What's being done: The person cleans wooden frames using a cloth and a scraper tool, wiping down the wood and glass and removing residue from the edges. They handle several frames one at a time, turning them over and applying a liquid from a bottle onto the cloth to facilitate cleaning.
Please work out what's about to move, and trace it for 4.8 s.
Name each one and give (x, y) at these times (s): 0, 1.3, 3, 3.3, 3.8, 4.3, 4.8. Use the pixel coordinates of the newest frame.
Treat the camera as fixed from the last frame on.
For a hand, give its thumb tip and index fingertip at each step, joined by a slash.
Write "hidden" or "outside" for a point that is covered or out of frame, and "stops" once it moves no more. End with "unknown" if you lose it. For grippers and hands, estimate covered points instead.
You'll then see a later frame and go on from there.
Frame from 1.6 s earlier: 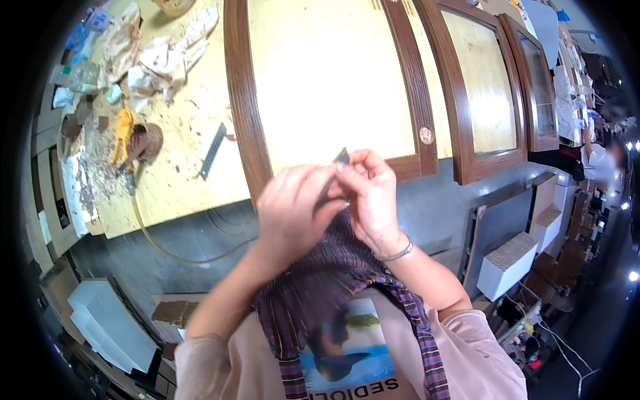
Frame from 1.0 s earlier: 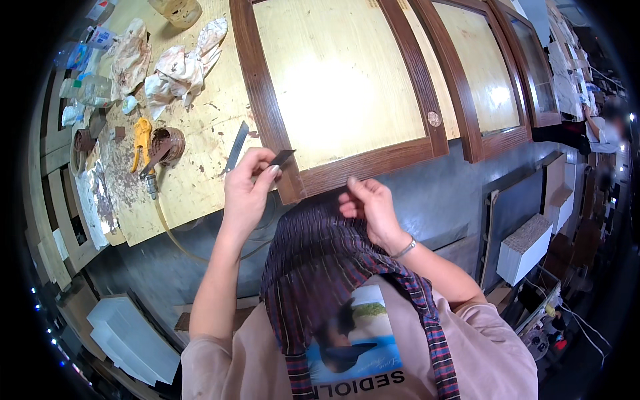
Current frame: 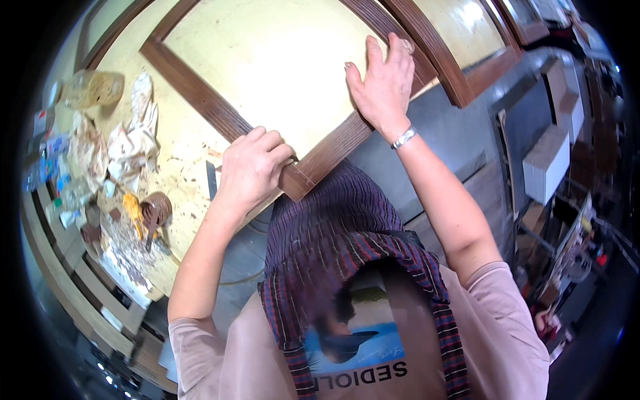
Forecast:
left hand: (282, 161)/(286, 154) (287, 157)/(291, 154) (292, 172)/(292, 175) (293, 170)/(293, 166) (290, 173)/(293, 165) stops
right hand: (348, 67)/(374, 38) (354, 62)/(376, 37) (340, 64)/(364, 39) (341, 64)/(365, 39) (324, 117)/(326, 96) stops

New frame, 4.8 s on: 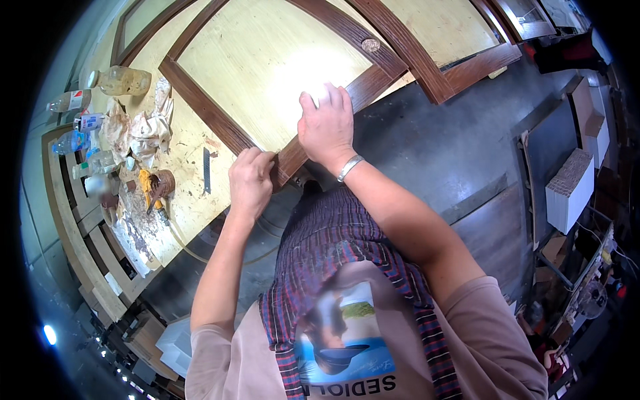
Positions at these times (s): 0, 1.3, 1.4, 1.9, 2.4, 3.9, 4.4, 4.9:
dark metal scraper blade: (275, 156) (252, 153) (252, 153) (179, 126) (172, 128) stops
putty-covered brown spatula: (154, 194) (154, 194) (154, 194) (154, 194) (162, 192) (165, 193) (170, 193) (172, 192)
left hand: (267, 164)/(270, 157) (250, 154)/(251, 149) (249, 155)/(250, 149) (177, 133)/(172, 121) (161, 202)/(158, 196) (160, 197)/(162, 198) (166, 197)/(169, 199) (167, 194)/(170, 197)
right hand: (302, 117)/(303, 97) (312, 176)/(290, 152) (313, 159)/(298, 131) (360, 117)/(372, 120) (346, 126)/(362, 135) (182, 194)/(168, 178) stops

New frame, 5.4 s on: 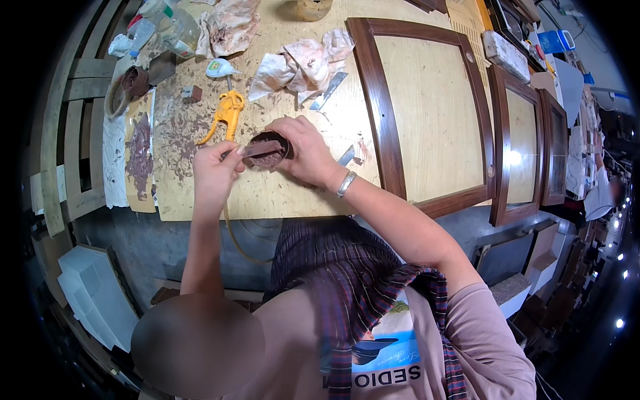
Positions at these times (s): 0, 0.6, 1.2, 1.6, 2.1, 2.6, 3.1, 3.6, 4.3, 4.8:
putty-covered brown spatula: (260, 150) (262, 153) (262, 152) (259, 151) (264, 155) (263, 156) (255, 156) (375, 193) (392, 207) (395, 205)
left hand: (241, 149)/(245, 154) (253, 152)/(249, 154) (252, 150)/(250, 154) (242, 150)/(243, 158) (254, 152)/(251, 155) (245, 153)/(249, 161) (232, 165)/(239, 159) (359, 193)/(365, 187) (373, 214)/(388, 203) (377, 210)/(393, 200)
right hand: (275, 163)/(269, 131) (271, 161)/(270, 132) (274, 161)/(270, 133) (273, 162)/(269, 132) (274, 163)/(268, 135) (276, 165)/(269, 135) (302, 162)/(296, 121) (457, 179)/(463, 172) (455, 175)/(461, 168) (452, 175)/(458, 168)

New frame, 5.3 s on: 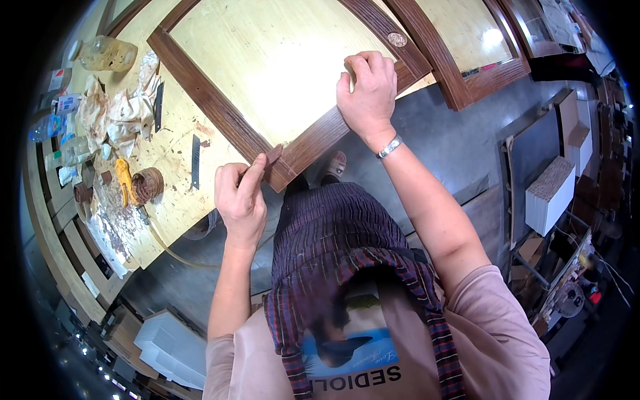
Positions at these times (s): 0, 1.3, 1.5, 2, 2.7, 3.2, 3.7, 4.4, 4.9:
putty-covered brown spatula: (272, 157) (275, 159) (271, 162) (269, 163) (263, 153) (265, 165) (264, 165) (236, 167) (133, 200)
left hand: (258, 172)/(265, 154) (258, 175)/(263, 157) (256, 179)/(259, 163) (256, 178)/(257, 165) (250, 150)/(248, 150) (255, 171)/(263, 174) (252, 172)/(263, 177) (227, 179)/(235, 180) (134, 197)/(125, 193)

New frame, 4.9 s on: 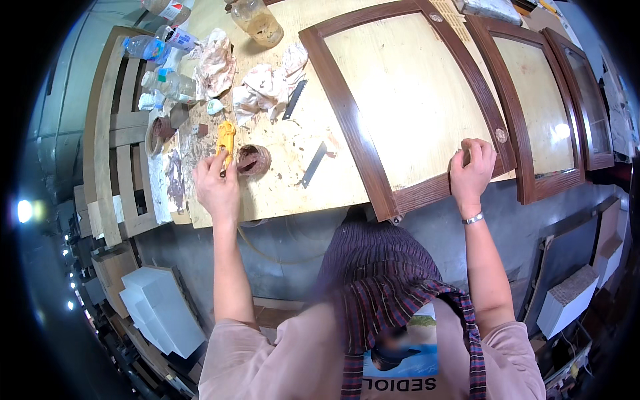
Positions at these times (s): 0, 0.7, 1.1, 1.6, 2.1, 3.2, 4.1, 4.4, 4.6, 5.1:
brown wooden door frame with glass: (412, 100) (417, 103) (416, 101) (419, 104) (417, 99) (440, 63) (444, 58) (437, 58) (441, 58) (436, 73)
blue-grey steel scraper blade: (313, 165) (313, 165) (313, 165) (313, 165) (313, 165) (313, 165) (313, 165) (313, 165) (313, 165) (325, 173)
stained white cloth: (267, 86) (326, 117) (361, 137) (356, 141) (358, 132) (388, 135) (370, 153) (410, 171) (310, 78) (282, 81)
left hand: (231, 163)/(224, 155) (331, 119)/(336, 101) (387, 178)/(401, 170) (376, 195)/(394, 187) (386, 166)/(396, 154) (386, 98)/(398, 80) (387, 150)/(390, 124) (415, 170)/(424, 148) (316, 85)/(315, 60) (317, 186)/(320, 170)
right hand: (461, 151)/(465, 142) (464, 178)/(465, 188) (460, 176)/(464, 188) (471, 168)/(467, 171) (493, 146)/(491, 147) (539, 88)/(530, 94) (543, 94)/(534, 99) (539, 92)/(531, 98) (545, 98)/(532, 103) (539, 112)/(528, 115)

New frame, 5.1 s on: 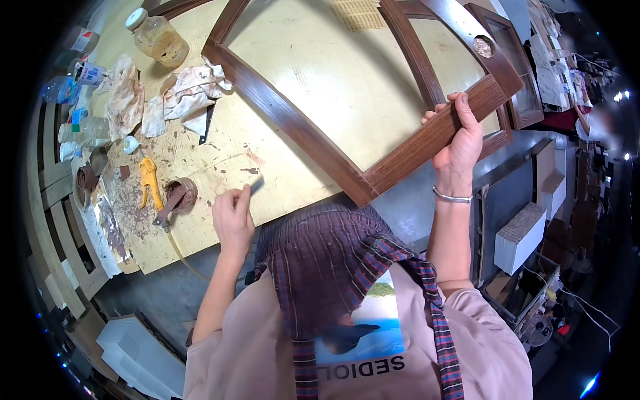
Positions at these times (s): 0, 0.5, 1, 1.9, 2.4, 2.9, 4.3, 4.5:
brown wooden door frame with glass: (352, 70) (358, 85) (361, 92) (366, 89) stops
blue-grey steel scraper blade: (252, 188) (269, 221) (396, 169) (393, 166) (391, 176) (390, 176) (392, 165) (411, 141)
left hand: (247, 201)/(247, 185) (254, 224)/(261, 217) (371, 159)/(390, 162) (364, 159)/(386, 160) (366, 165)/(387, 168) (365, 167)/(382, 168) (363, 156)/(383, 155) (382, 143)/(400, 141)
right hand: (464, 96)/(451, 99) (457, 109)/(447, 115) (447, 108)/(438, 117) stops

